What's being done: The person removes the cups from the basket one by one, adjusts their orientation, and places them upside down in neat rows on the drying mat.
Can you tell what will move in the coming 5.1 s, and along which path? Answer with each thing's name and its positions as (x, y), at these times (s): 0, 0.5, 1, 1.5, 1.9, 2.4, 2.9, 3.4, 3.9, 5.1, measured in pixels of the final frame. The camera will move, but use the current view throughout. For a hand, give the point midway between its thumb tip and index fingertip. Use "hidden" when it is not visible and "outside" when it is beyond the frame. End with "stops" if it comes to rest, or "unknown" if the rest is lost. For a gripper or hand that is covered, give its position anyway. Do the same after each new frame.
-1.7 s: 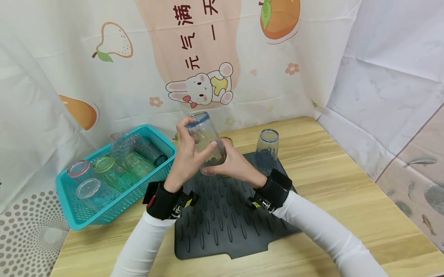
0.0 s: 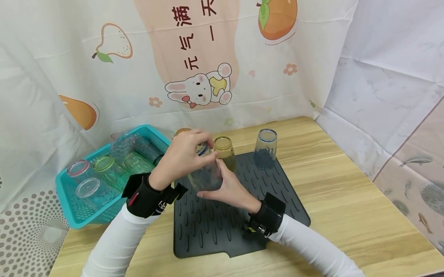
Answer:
blue-tinted glass cup: (205, 167) (205, 168) (193, 164) (190, 166) (188, 166) (189, 166) (189, 165) (190, 164) (190, 164) (186, 161)
left hand: (218, 152) (214, 149) (204, 145) (200, 149) (197, 150) (197, 151) (196, 152) (197, 152) (197, 151) (148, 147)
right hand: (208, 173) (210, 174) (221, 182) (223, 196) (228, 216) (232, 222) (234, 222) (236, 221) (236, 221) (229, 224)

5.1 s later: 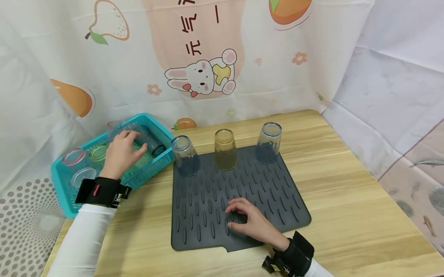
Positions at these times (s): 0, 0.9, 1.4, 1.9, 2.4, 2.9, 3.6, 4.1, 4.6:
green glass cup: (101, 156) (101, 156) (101, 156) (120, 166) (116, 170) (112, 167) (111, 155) (134, 151) (156, 163)
left hand: (146, 139) (119, 142) unknown

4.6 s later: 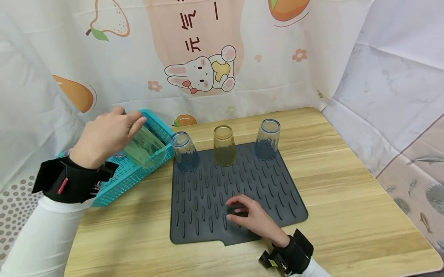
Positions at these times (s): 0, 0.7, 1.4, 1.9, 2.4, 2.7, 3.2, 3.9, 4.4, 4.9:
green glass cup: (144, 146) (178, 167) (211, 180) (217, 180) (223, 174) (224, 175) (214, 177) (201, 178) (177, 176) (179, 176)
left hand: (143, 123) (182, 146) (217, 168) (228, 169) (220, 156) (206, 159) (219, 166) (203, 164) (177, 163) (180, 163)
right hand: (230, 212) (214, 185) (204, 184) (212, 183) (223, 179) (225, 178) (216, 182) (221, 181) (232, 179) (236, 181)

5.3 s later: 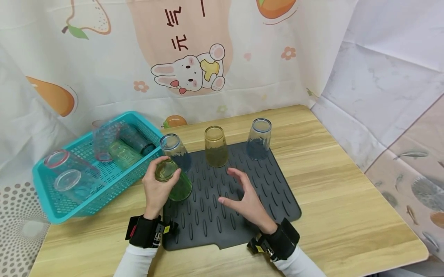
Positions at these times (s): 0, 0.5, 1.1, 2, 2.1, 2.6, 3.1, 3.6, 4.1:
left hand: (175, 166) (177, 166) (174, 166) (135, 165) (129, 166) (93, 170) (64, 165) (61, 164) (81, 168)

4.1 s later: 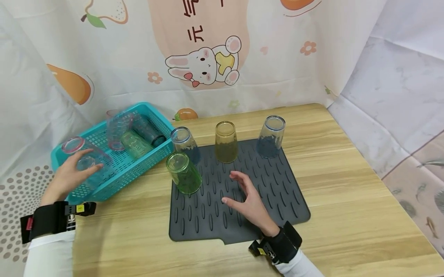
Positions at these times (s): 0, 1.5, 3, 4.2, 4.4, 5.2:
clear colorless glass cup: (94, 170) (95, 169) (92, 161) (178, 173) (187, 175) (202, 170)
left hand: (95, 156) (101, 164) (93, 146) (181, 161) (194, 165) (212, 167)
right hand: (232, 187) (234, 188) (224, 184) (176, 170) (178, 170) (190, 167)

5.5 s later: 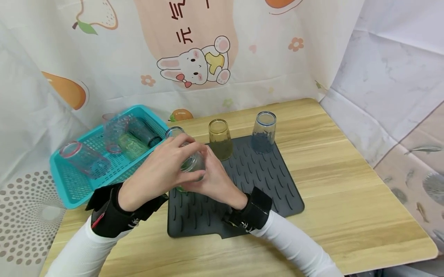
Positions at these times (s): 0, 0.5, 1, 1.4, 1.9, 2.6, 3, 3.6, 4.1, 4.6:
clear colorless glass cup: (193, 162) (214, 155) (235, 149) (247, 150) (260, 153) (270, 152) stops
left hand: (208, 163) (194, 155) (186, 160) (183, 162) (183, 165) (181, 167) stops
right hand: (187, 163) (213, 154) (236, 145) (249, 147) (262, 147) (272, 148) (275, 147) stops

